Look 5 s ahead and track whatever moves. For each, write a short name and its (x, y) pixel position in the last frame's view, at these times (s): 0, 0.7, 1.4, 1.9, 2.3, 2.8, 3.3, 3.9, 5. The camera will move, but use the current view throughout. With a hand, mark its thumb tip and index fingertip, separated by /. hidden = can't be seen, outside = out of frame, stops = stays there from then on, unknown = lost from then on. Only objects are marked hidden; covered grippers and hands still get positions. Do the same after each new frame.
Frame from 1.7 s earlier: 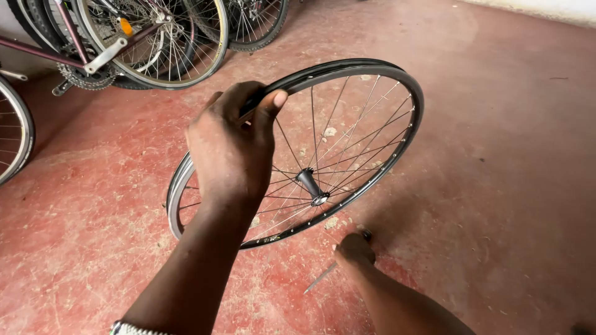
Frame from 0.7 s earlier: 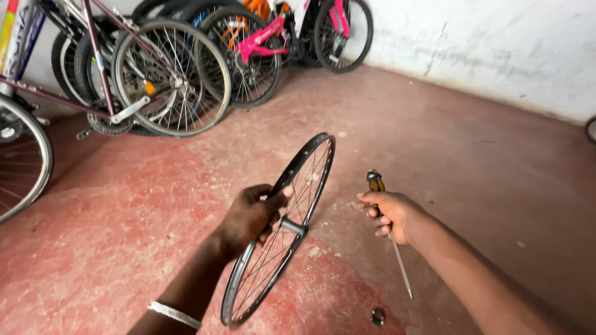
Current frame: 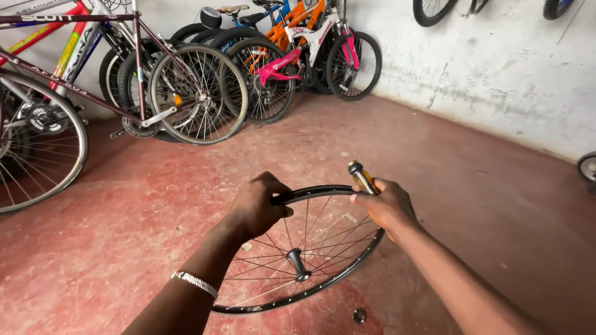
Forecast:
black spoked bicycle wheel without tire: (298, 263) (306, 245) (311, 241) (307, 245) (304, 242) (308, 243) (310, 243) (331, 239) (340, 240)
screwdriver with black and yellow handle: (374, 195) (393, 177) (380, 170) (348, 168) (386, 175) (355, 159) (390, 172) (396, 161) (388, 163)
left hand: (290, 213)/(292, 196) (288, 190)/(279, 178) (293, 184)/(292, 172) (299, 187)/(297, 172) (292, 179)/(288, 167) (302, 188)/(296, 172) (301, 178)/(296, 168) (287, 185)/(286, 172) (284, 201)/(283, 187)
right hand: (352, 200)/(357, 193) (376, 188)/(380, 178) (372, 179)/(370, 164) (332, 172)/(334, 156) (367, 186)/(373, 173) (333, 169)/(335, 143) (376, 185)/(379, 169) (375, 174)/(387, 166) (367, 172)/(375, 161)

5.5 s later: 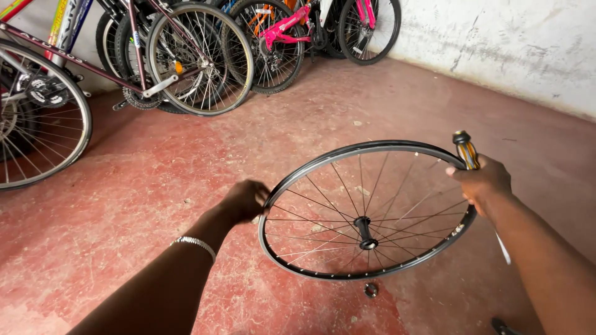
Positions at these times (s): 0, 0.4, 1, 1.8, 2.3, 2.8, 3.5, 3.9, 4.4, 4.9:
black spoked bicycle wheel without tire: (365, 232) (363, 228) (308, 227) (318, 234) stops
screwdriver with black and yellow handle: (479, 186) (478, 171) (396, 111) (369, 93) (353, 84) (345, 83) (345, 89) (344, 86) (348, 82) (348, 82)
left hand: (265, 215)/(270, 201) (273, 196)/(276, 192) (315, 169)/(314, 160) (333, 189)/(335, 176) (328, 172)/(329, 164) (326, 168)/(326, 160) (337, 165)/(337, 156) (333, 155)/(333, 153) (330, 148)/(332, 151) (336, 156)/(339, 156)
right hand: (452, 173)/(460, 171) (461, 178)/(469, 168) (407, 46)/(386, 69) (383, 42)/(362, 50) (341, 73)/(352, 62) (336, 86)/(343, 60) (327, 88)/(348, 70) (328, 76)/(337, 50) (349, 55)/outside (342, 54)/(361, 20)

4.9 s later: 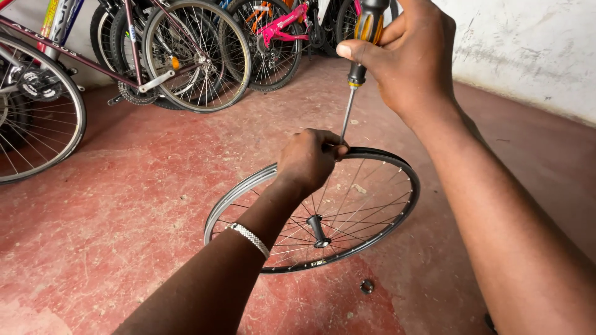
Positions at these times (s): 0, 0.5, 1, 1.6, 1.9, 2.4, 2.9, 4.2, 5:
screwdriver with black and yellow handle: (356, 79) (358, 79) (354, 78) (369, 84) (359, 81) (365, 85) (366, 80) (381, 76) (391, 86)
left hand: (339, 153)/(342, 154) (347, 157)/(350, 158) (336, 153)/(345, 156) (342, 155)/(347, 159) (339, 157)/(346, 154) (329, 161)/(345, 156) (336, 159)/(338, 157) (320, 166)/(326, 156) (312, 166)/(317, 151)
right hand: (350, 50)/(370, 17) (351, 45)/outside (361, 59)/outside (375, 50)/outside (370, 49)/outside (364, 40)/outside (365, 64)/outside (387, 61)/outside (395, 70)/outside

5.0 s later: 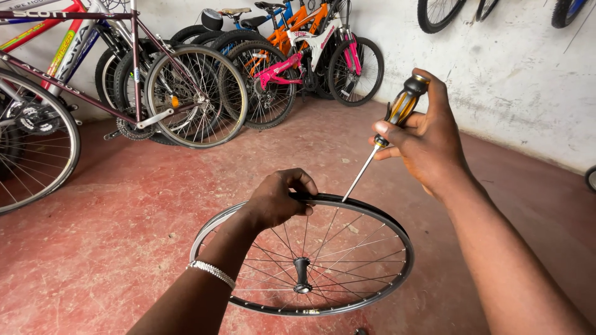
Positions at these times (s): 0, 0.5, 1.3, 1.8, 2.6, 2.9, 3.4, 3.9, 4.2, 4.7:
screwdriver with black and yellow handle: (381, 141) (372, 143) (368, 143) (371, 143) (363, 139) (366, 139) (371, 140) (373, 140) stops
left hand: (307, 210)/(312, 196) (318, 214)/(321, 200) (327, 215)/(339, 206) (324, 220)/(338, 203) (337, 215)/(341, 207) (337, 215)/(341, 204) (333, 213)/(349, 208) (329, 212)/(346, 199) stops
right hand: (384, 128)/(416, 70) (386, 134)/(396, 78) (366, 128)/(386, 99) (359, 133)/(415, 55) (380, 103)/(379, 56) (372, 100)/(387, 60) (374, 108)/(387, 61) (386, 106)/(396, 68) (392, 109)/(395, 64) (397, 101)/(401, 75)

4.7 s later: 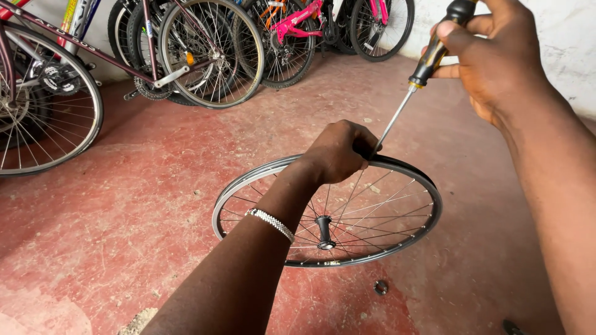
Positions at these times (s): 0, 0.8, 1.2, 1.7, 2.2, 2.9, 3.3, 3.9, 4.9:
left hand: (361, 166)/(376, 153) (365, 169)/(380, 159) (363, 166)/(377, 153) (360, 164)/(375, 152) (360, 164)/(376, 153) (368, 160)/(373, 154) (374, 164)/(374, 155) (366, 166)/(371, 154) (365, 167)/(377, 158)
right hand: (447, 32)/outside (426, 42)/(445, 40) (452, 40)/(448, 36) (444, 46)/(438, 45) (439, 47)/(438, 46) (435, 43)/(426, 14) (455, 50)/outside (433, 44)/(452, 14) (417, 62)/outside

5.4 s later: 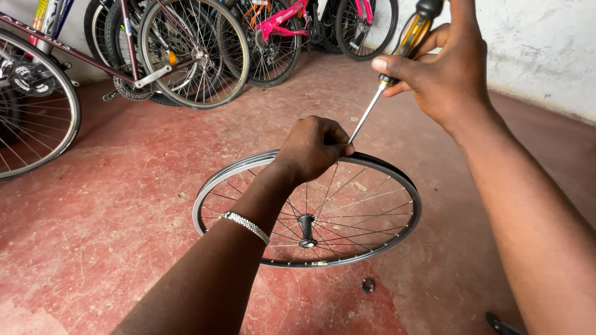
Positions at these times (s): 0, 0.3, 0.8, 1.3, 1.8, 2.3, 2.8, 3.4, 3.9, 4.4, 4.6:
left hand: (346, 154)/(346, 152) (344, 153)/(349, 152) (340, 155)/(348, 152) (347, 158)/(341, 153) (351, 164)/(336, 156) (352, 173)/(350, 161) (352, 168)/(352, 157) (354, 171)/(352, 160) (348, 166)/(347, 155) (348, 158)/(346, 155) (347, 160)/(350, 156)
right hand: (385, 62)/outside (393, 53)/outside (381, 64)/outside (388, 37)/outside (400, 42)/outside (403, 49)/outside (405, 40)/(430, 24) (393, 29)/(422, 41) (412, 38)/(407, 9) (419, 42)/(401, 7) (412, 44)/(408, 4)

